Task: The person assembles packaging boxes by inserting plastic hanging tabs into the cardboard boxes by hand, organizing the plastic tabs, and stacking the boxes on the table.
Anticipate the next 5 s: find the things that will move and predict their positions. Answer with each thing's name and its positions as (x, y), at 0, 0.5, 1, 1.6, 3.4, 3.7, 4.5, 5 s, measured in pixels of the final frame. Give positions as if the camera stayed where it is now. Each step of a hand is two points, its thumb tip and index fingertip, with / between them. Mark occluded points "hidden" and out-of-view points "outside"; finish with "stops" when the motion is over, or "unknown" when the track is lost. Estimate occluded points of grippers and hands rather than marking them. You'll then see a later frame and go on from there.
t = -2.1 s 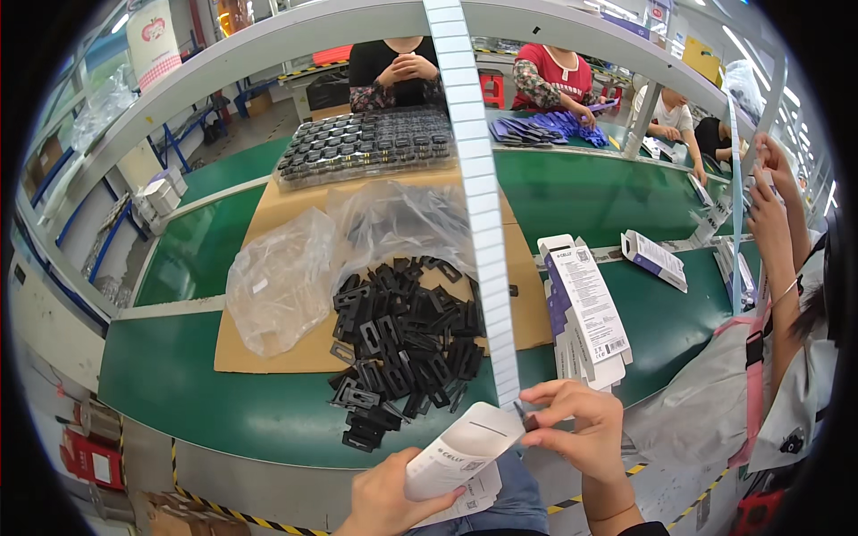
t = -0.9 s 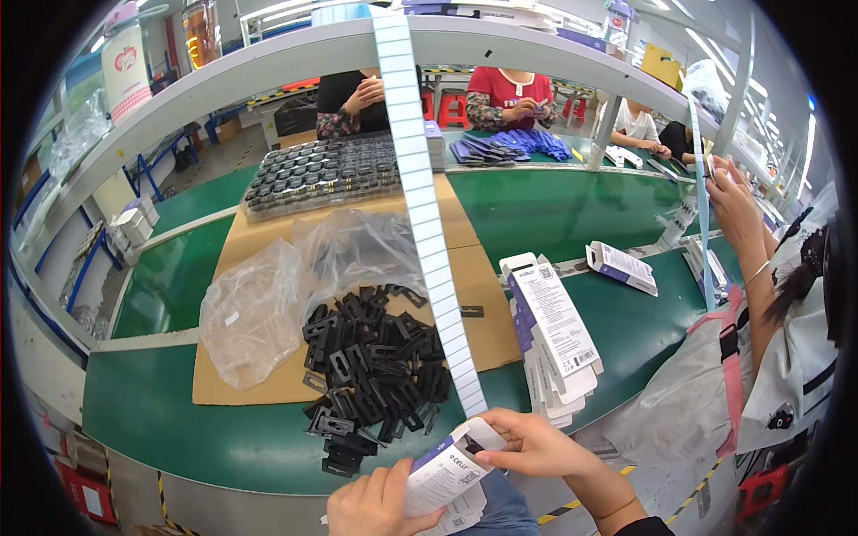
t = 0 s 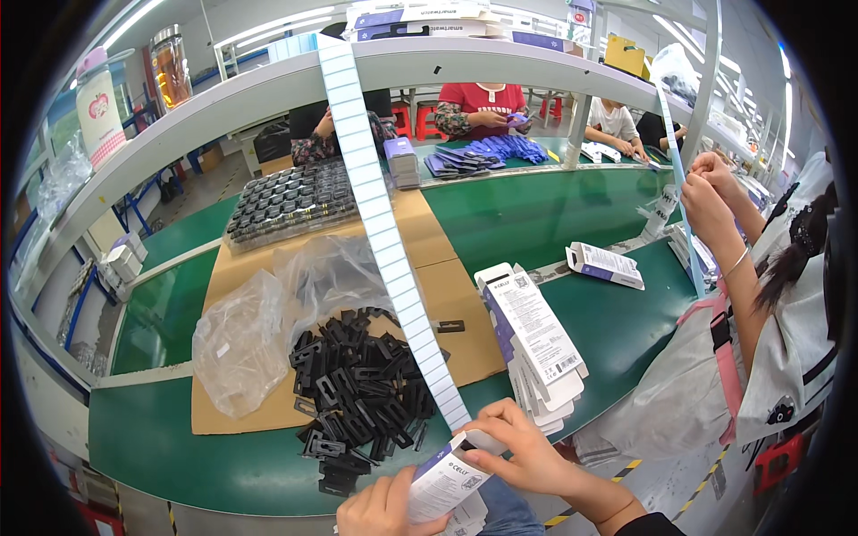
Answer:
white and purple cardboard box: (444, 480) (458, 445) (549, 298) (539, 311) stops
black plastic hanging tab: (465, 448) (471, 416) (521, 240) hidden hidden hidden hidden hidden
translucent plastic bag: (332, 275) (332, 275) (332, 275) (336, 275) (299, 263) (291, 262) (303, 329) (405, 320)
long strip of white labels: (382, 234) (382, 234) (382, 234) (361, 226) (387, 246) (397, 244) (419, 236) (419, 236)
left hand: (438, 520)/(407, 471) (479, 467)/(451, 439) (503, 363)/(508, 361) (302, 248)/(296, 241) (247, 266)/(251, 241) (228, 261)/(232, 237) (252, 366)/(240, 327) (304, 389)/(302, 353)
right hand: (470, 453)/(463, 431) (486, 497)/(538, 445) (554, 380)/(585, 308) (458, 446)/(456, 437) (457, 433)/(454, 428) (458, 432)/(454, 426) (369, 425)/(419, 313) (419, 340)/(418, 305)

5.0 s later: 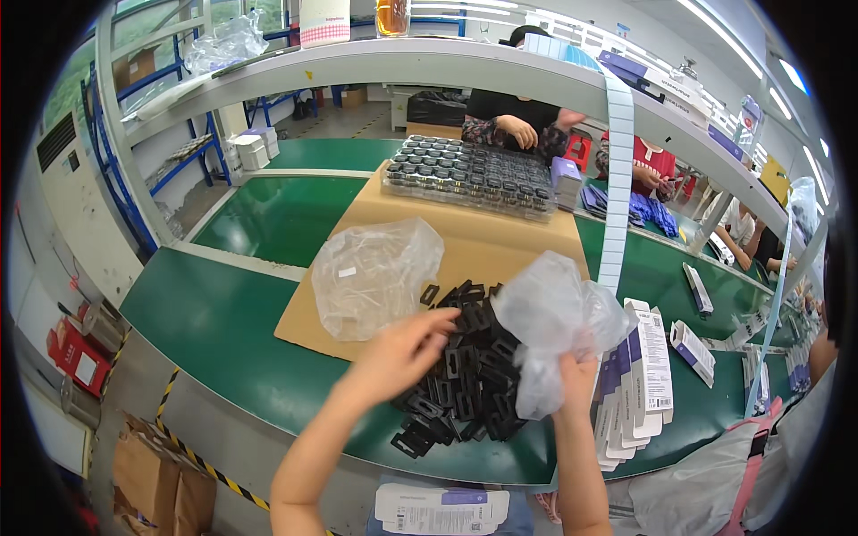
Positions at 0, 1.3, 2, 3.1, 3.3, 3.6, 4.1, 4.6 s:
translucent plastic bag: (556, 322) (404, 365) (438, 392) hidden hidden hidden hidden hidden
clear plastic bag with small sticker: (374, 277) (388, 284) (373, 298) (450, 341) (442, 357) (375, 304) (396, 287) (424, 306)
left hand: (431, 344)/(446, 312) (373, 315)/(364, 320) (324, 297)/(311, 284) (467, 465)/(486, 445) (480, 496)/(495, 476) (366, 379)/(379, 349) (349, 305)/(353, 275) (383, 403)/(417, 373)
right hand: (551, 344)/(561, 314) (404, 356)/(385, 343) (455, 408)/(451, 396) (421, 299)/(430, 281) (393, 294)/(415, 265) (352, 330)/(364, 289) (444, 331)/(431, 322) (407, 324)/(385, 280)

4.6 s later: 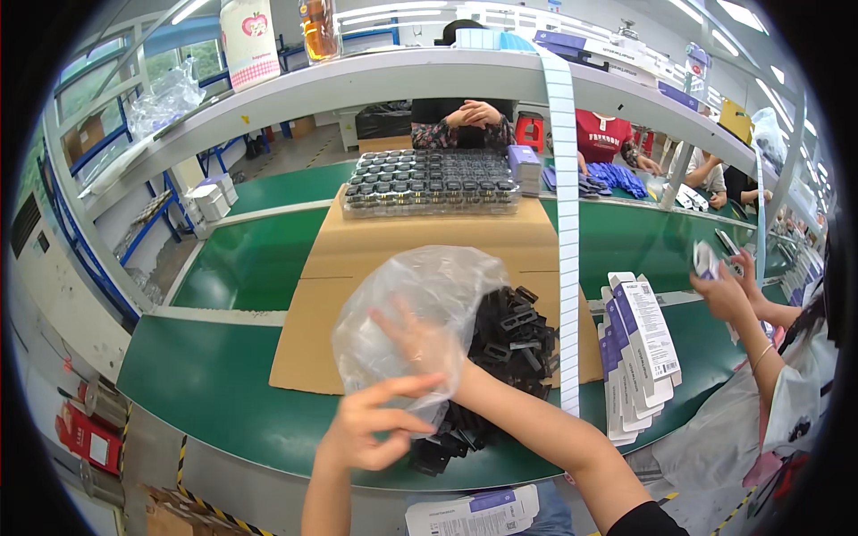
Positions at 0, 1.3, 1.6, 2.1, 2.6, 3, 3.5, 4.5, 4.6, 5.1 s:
clear plastic bag with small sticker: (413, 326) (348, 302) stops
pile of black plastic tabs: (499, 358) (470, 378) (474, 377) stops
white and purple cardboard box: (472, 513) (472, 513) (472, 513) (479, 516) (484, 529) outside outside (504, 535) (505, 535) (518, 510)
black plastic hanging tab: hidden hidden hidden (536, 445) (545, 499) (543, 510) (534, 514) (541, 516) (538, 516) (539, 494)
left hand: (393, 430)/(419, 396) (457, 470)/(396, 408) (486, 452)/(434, 392) outside/(492, 493) outside/(473, 509) outside/(479, 525) outside/(476, 520) outside/(484, 524) outside/(486, 523) (539, 526)/(519, 506)
right hand: (400, 346)/(369, 307) (466, 324)/(474, 298) (479, 341)/(475, 317) (531, 449)/(545, 439) (544, 509)/(554, 496) (544, 519)/(551, 514) (537, 526)/(543, 513) (541, 526)/(533, 503) (542, 522)/(535, 501) outside/(541, 512)

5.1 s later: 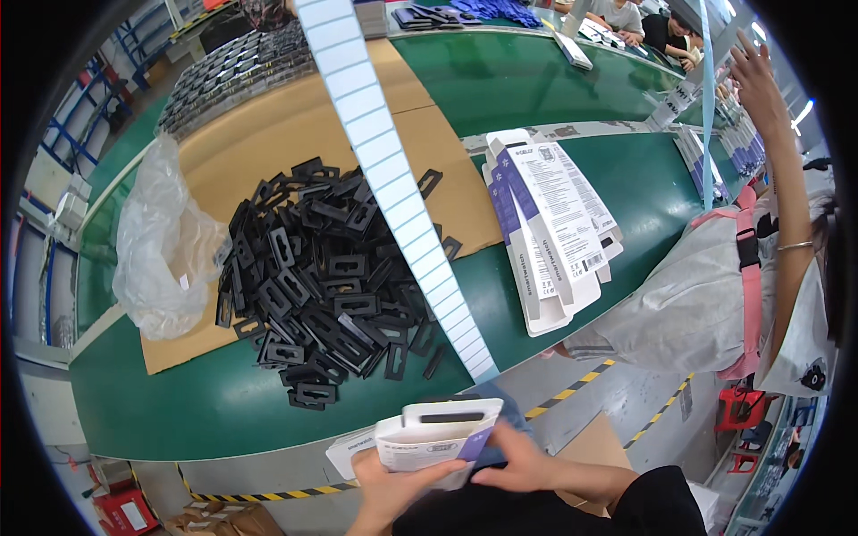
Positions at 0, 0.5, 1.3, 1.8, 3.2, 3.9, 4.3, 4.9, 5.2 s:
white and purple cardboard box: (432, 440) (544, 231) (578, 206) (578, 206) (578, 206) (578, 206) (578, 206) (578, 206) hidden
black plastic hanging tab: (450, 417) (537, 147) hidden hidden hidden hidden hidden hidden hidden
white and purple cardboard box: (351, 453) (351, 453) (402, 442) (420, 455) (424, 459) (427, 435) (417, 434) (393, 356) (482, 243)
black plastic hanging tab: (434, 362) (434, 362) (431, 357) (423, 360) (458, 431) (450, 421) (452, 433) (352, 315) (457, 165)
left hand: (461, 462)/(431, 435) (559, 336)/(532, 312) (430, 465)/(399, 414) (452, 478)/(413, 433) (446, 480)/(401, 448) (434, 471)/(399, 432) (429, 475)/(385, 439) (391, 414)/(378, 388) (437, 432)/(437, 415)
right hand: (471, 467)/(464, 433) (577, 306)/(594, 271) (448, 358)/(427, 336) (443, 370)/(436, 353) (464, 436)/(450, 410) (452, 427)/(442, 401) (450, 420)/(442, 396) (444, 420)/(464, 371) (508, 340)/(536, 277)

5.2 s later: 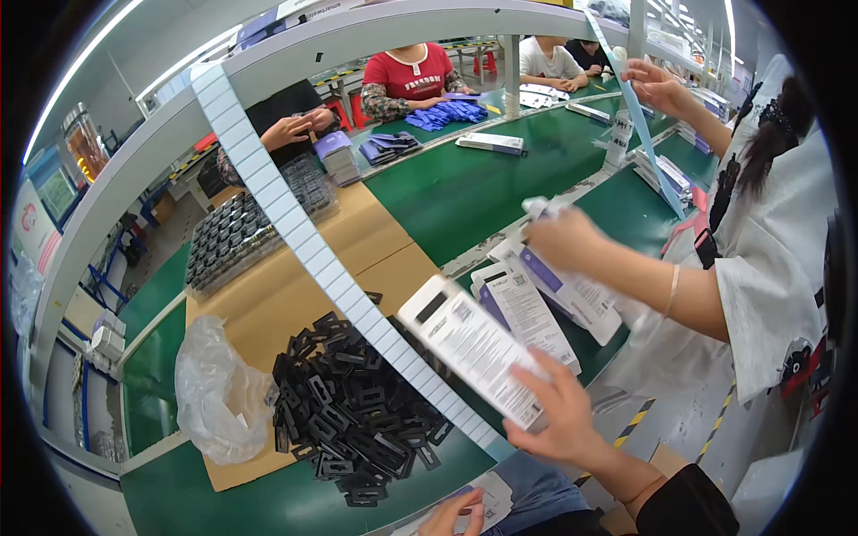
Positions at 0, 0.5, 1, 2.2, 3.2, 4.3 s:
white and purple cardboard box: (476, 351) (525, 313) stops
black plastic hanging tab: (430, 307) (465, 267) (465, 267) hidden hidden hidden
white and purple cardboard box: (476, 507) (454, 517) (479, 522) (475, 467) hidden hidden
left hand: (476, 506)/(473, 493) (479, 532)/(452, 498) outside/(453, 508) (474, 506)/(433, 471) (437, 477)/(427, 448) (407, 481)/(400, 460)
right hand: (513, 422)/(518, 369) (485, 380)/(465, 366) (476, 400)/(475, 385) (487, 491)/(487, 476) (521, 245)/(518, 235) (647, 100)/(594, 96)

